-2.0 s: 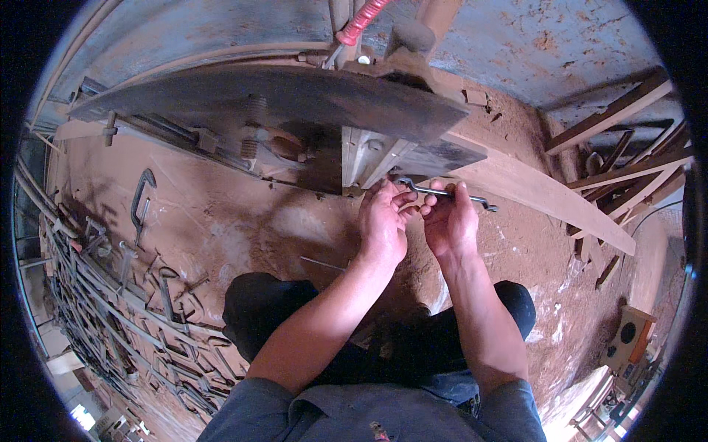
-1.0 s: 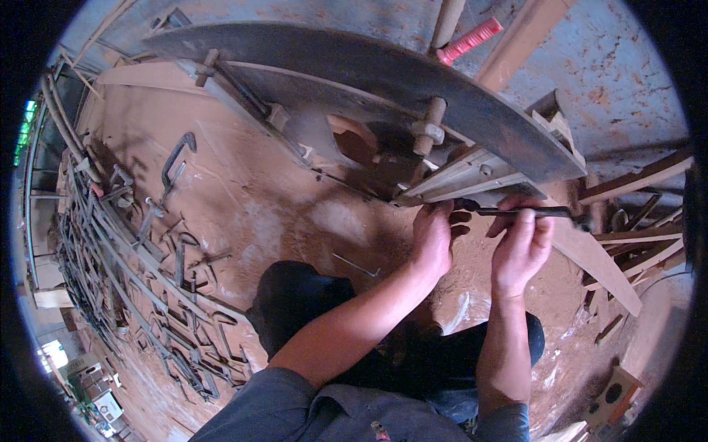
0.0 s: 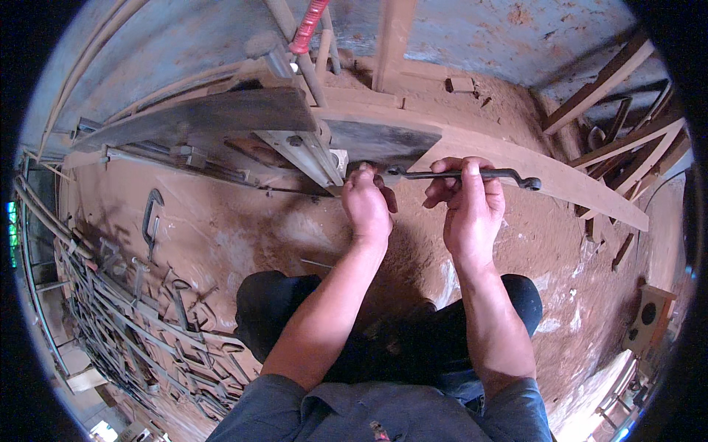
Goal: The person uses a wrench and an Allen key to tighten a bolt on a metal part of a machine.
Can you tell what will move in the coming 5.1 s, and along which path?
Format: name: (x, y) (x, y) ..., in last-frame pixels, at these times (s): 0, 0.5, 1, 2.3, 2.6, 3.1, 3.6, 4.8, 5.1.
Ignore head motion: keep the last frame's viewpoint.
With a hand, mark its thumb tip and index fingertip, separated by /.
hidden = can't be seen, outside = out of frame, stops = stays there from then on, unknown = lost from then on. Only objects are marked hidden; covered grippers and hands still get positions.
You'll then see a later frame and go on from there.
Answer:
dark double-ended ring wrench: (460, 173) (460, 173) (428, 183) (347, 215) (429, 180) (413, 178) (425, 176) (378, 179) (340, 201)
left hand: (363, 165)/(375, 174) (359, 165)/(370, 170) (357, 175)/(376, 175) (354, 177)/(376, 176) (363, 177)/(373, 180) (370, 174)/(373, 174) (364, 175)/(382, 173) (353, 172)/(373, 169) (352, 176)/(370, 174)
right hand: (473, 163)/(460, 164) (476, 161)/(461, 161) (449, 171)/(429, 175) (349, 219)/(347, 209) (451, 169)/(438, 172) (433, 174)/(420, 172) (438, 166)/(430, 167) (362, 183)/(366, 169) (353, 205)/(349, 192)

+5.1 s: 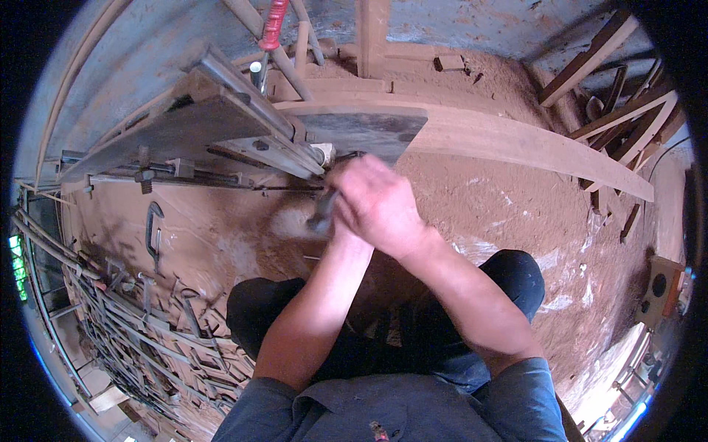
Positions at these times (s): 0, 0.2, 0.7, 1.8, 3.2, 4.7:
dark double-ended ring wrench: (333, 196) (366, 207) (416, 170) (318, 214) (449, 154) (455, 150)
right hand: (347, 199)/(341, 186) (362, 199)/(361, 194) (430, 154)/(414, 160) (341, 214)/(331, 198) (473, 135)/(450, 145) (477, 130)/(457, 139)

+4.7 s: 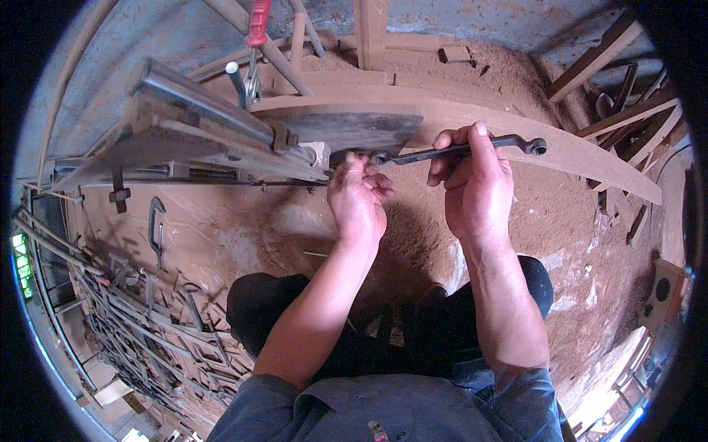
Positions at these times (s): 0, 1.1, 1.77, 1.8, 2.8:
dark double-ended ring wrench: (456, 149) (465, 151) (466, 150) (466, 151) (515, 148)
left hand: (340, 154)/(364, 158) (343, 152)/(366, 157) (344, 151)/(364, 158) (344, 152)/(363, 160) (337, 242)/(334, 241)
right hand: (481, 127)/(458, 137) (489, 129)/(466, 138) (494, 126)/(471, 137) (495, 127)/(471, 137) (564, 130)/(537, 132)

